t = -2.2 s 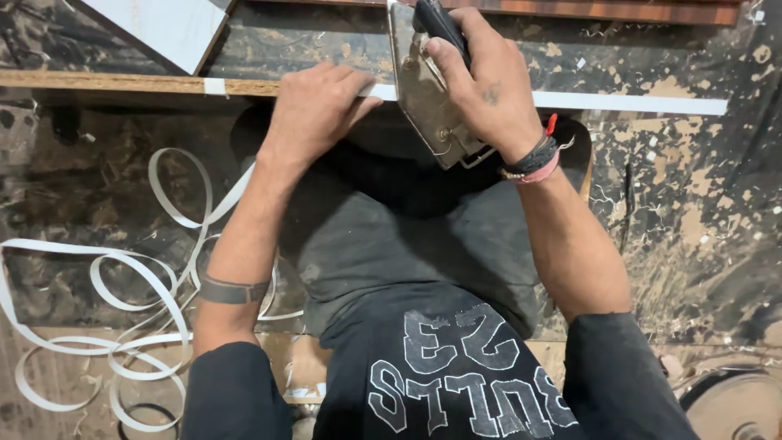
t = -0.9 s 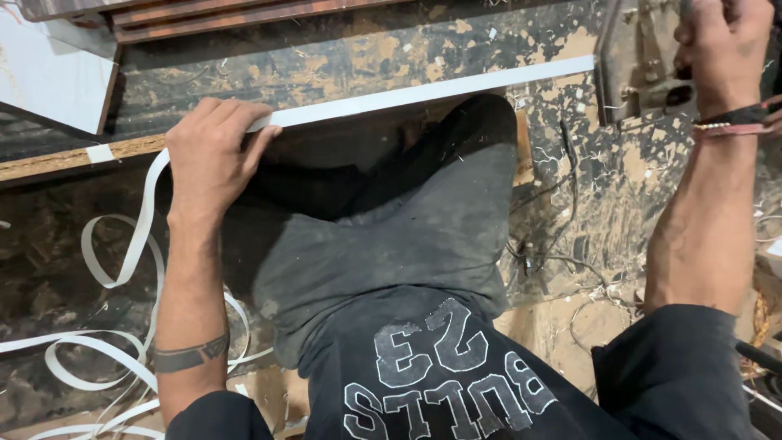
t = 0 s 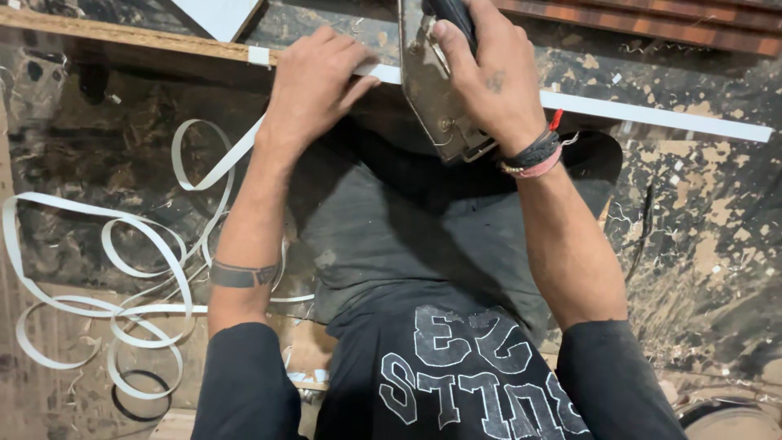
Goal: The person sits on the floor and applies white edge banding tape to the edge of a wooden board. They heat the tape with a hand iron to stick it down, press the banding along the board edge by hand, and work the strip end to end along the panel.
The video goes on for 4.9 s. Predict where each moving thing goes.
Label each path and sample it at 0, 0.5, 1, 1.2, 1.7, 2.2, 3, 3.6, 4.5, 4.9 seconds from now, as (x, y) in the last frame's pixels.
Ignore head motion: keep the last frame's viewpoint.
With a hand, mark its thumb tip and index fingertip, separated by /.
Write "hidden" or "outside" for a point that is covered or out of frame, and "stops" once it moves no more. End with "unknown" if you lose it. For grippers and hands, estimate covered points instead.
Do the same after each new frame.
metal hand iron with black handle: (440, 83) (539, 88) (631, 105) (628, 104) (497, 89) (507, 90) (762, 145) (432, 74) (674, 115) (767, 176)
long dark wooden board: (373, 88) (392, 93) (359, 93) (359, 93) (397, 97) (405, 97) (437, 106) (386, 93) (402, 97) (424, 102)
long white edge banding tape: (214, 177) (222, 174) (300, 87) (249, 90) (207, 78) (207, 79) (223, 77) (203, 84) (207, 78) (218, 79)
left hand: (374, 84)/(366, 60) (375, 85)/(370, 64) (539, 86)/(550, 54) (404, 72)/(405, 55) (371, 89)/(363, 68) (364, 89)/(359, 71) (359, 92)/(357, 77) (356, 84)/(355, 63) (342, 87)/(336, 69) (323, 87)/(320, 72)
right hand: (440, 26)/(452, 2) (557, 39)/(568, 12) (661, 56)/(661, 47) (658, 61)/(656, 52) (504, 41)/(515, 14) (499, 55)/(510, 34) outside (425, 28)/(438, 0) (709, 86)/(708, 82) outside

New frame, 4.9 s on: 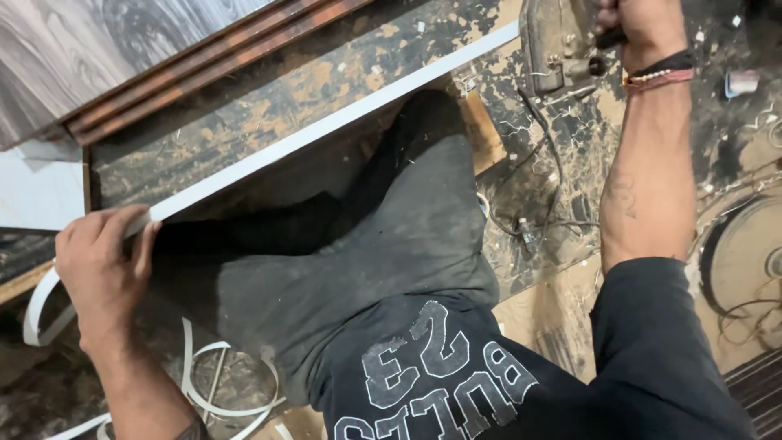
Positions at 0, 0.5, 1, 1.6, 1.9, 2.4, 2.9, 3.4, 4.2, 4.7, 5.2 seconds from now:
metal hand iron with black handle: (562, 43) (490, 116) (487, 126) stops
long dark wooden board: (238, 183) (237, 185) (229, 189) (167, 216) (162, 218) (214, 196) (213, 199) (197, 205) (200, 198) (209, 195) (202, 198)
long white edge banding tape: (40, 296) (48, 294) (41, 293) (10, 311) (26, 311) (54, 287) (54, 292) (40, 285) (50, 274) stops
left hand: (152, 228)/(138, 220) (147, 229)/(134, 224) (154, 224)/(141, 217) (154, 222)/(138, 211) (169, 184)/(140, 169) (318, 94)/(263, 54) (291, 150)/(276, 104) (250, 175)/(226, 162) (263, 173)/(222, 172) stops
right hand: outside (483, 98)/(486, 94) unknown

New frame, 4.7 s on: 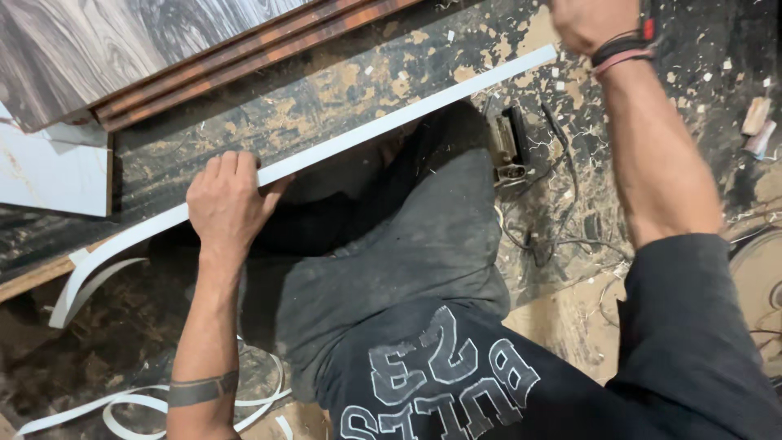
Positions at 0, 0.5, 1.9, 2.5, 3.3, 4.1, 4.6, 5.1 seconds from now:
long dark wooden board: (244, 198) (238, 200) (256, 193) (240, 196) (429, 93) (406, 112) (424, 111) (437, 101)
long white edge banding tape: (92, 263) (90, 264) (79, 276) (74, 275) (142, 279) (127, 321) (120, 295) (151, 275)
left hand: (290, 175)/(251, 174) (292, 177)/(253, 176) (267, 135)/(242, 126) (200, 126)/(200, 145) (261, 179)/(244, 159) (112, 233)/(100, 216) (325, 157)/(317, 123) (415, 109)/(413, 95)

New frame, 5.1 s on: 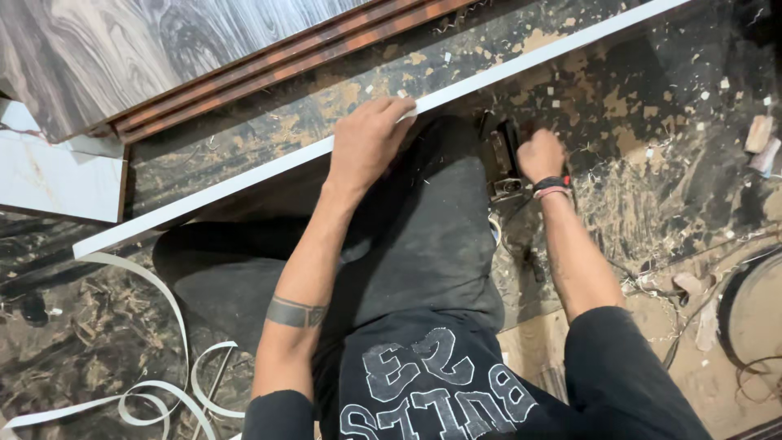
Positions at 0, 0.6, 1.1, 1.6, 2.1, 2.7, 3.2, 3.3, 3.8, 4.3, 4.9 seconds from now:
metal hand iron with black handle: (503, 153) (539, 156) (562, 54) (440, 88) (474, 74) (463, 79) (361, 126) (406, 102) (560, 48) (301, 147) (267, 165)
long dark wooden board: (434, 112) (438, 109) (431, 113) (410, 124) (408, 125) (405, 129) (418, 124) (384, 138) (399, 131) (418, 122) (386, 139)
long white edge banding tape: (147, 275) (152, 280) (148, 285) (143, 281) (138, 285) (144, 283) (146, 278) (146, 282) (141, 286) (119, 301) (95, 292)
left hand: (412, 120)/(410, 107) (411, 116)/(406, 106) (414, 116)/(404, 111) (390, 128)/(384, 121) (361, 140)/(356, 135) (360, 144)/(354, 139) (311, 162)/(302, 158) (311, 162)/(301, 158) (315, 160)/(303, 161) (269, 180)/(262, 175) (190, 209)/(182, 212)
right hand: (522, 128)/(527, 120) (557, 127)/(561, 117) (593, 5)/(597, 20) (447, 41)/(452, 25) (491, 26)/(498, 22) (478, 27)/(485, 13) (363, 87)/(364, 64) (422, 62)/(421, 41) outside/(609, 2) (302, 99)/(299, 78) (263, 115)/(261, 94)

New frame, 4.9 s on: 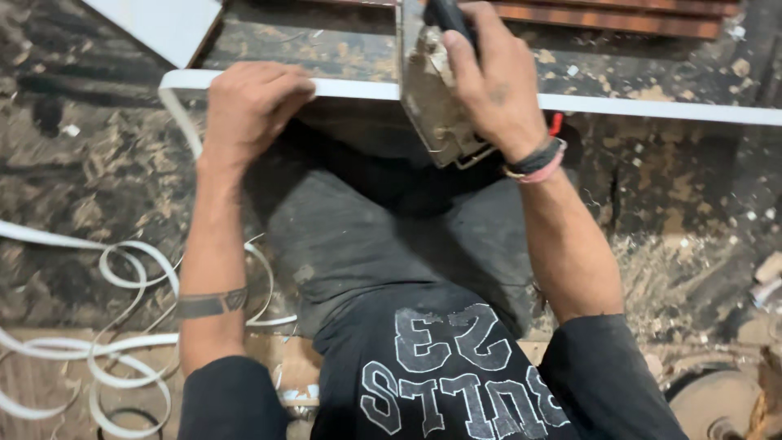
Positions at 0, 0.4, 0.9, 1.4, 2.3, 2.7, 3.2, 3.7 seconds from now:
metal hand iron with black handle: (434, 88) (688, 103) (579, 86) (302, 86) (249, 62) stops
long dark wooden board: (568, 120) (547, 119) (523, 115) (479, 115) (470, 118) (471, 123) (482, 121) (482, 121)
long white edge banding tape: (186, 128) (177, 111) (179, 124) (99, 295) (109, 284) (143, 283) (143, 282) (159, 289)
left hand: (309, 92)/(302, 90) (299, 99)/(295, 96) (310, 97)/(299, 91) (243, 83)/(233, 75) (216, 50)/(215, 51) (213, 46)/(216, 61) (196, 26)/(198, 37) (191, 78)/(186, 64)
right hand: (455, 37)/(459, 14) (746, 66)/(738, 72) (621, 43)/(614, 41) (281, 17)/(292, 1) outside outside outside outside

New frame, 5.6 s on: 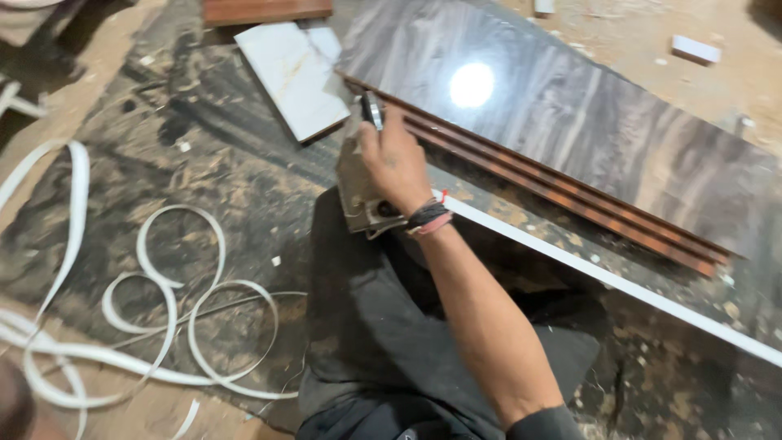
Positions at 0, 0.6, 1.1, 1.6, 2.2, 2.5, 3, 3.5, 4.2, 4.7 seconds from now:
metal hand iron with black handle: (360, 169) (361, 173) (386, 177) (406, 187) (494, 231) (580, 268) (398, 185) (365, 177) (653, 330) (603, 377)
long dark wooden board: (574, 279) (574, 279) (574, 279) (554, 269) (607, 292) (607, 291) (556, 272) (556, 272) (645, 308) (687, 330)
right hand: (366, 125)/(384, 115) (365, 126)/(381, 114) (396, 130)/(408, 126) (417, 142)/(426, 138) (514, 199)/(521, 189) (608, 242)/(609, 241) (409, 146)/(422, 131) (366, 134)/(385, 120) (687, 315)/(686, 315) (619, 365)/(624, 364)

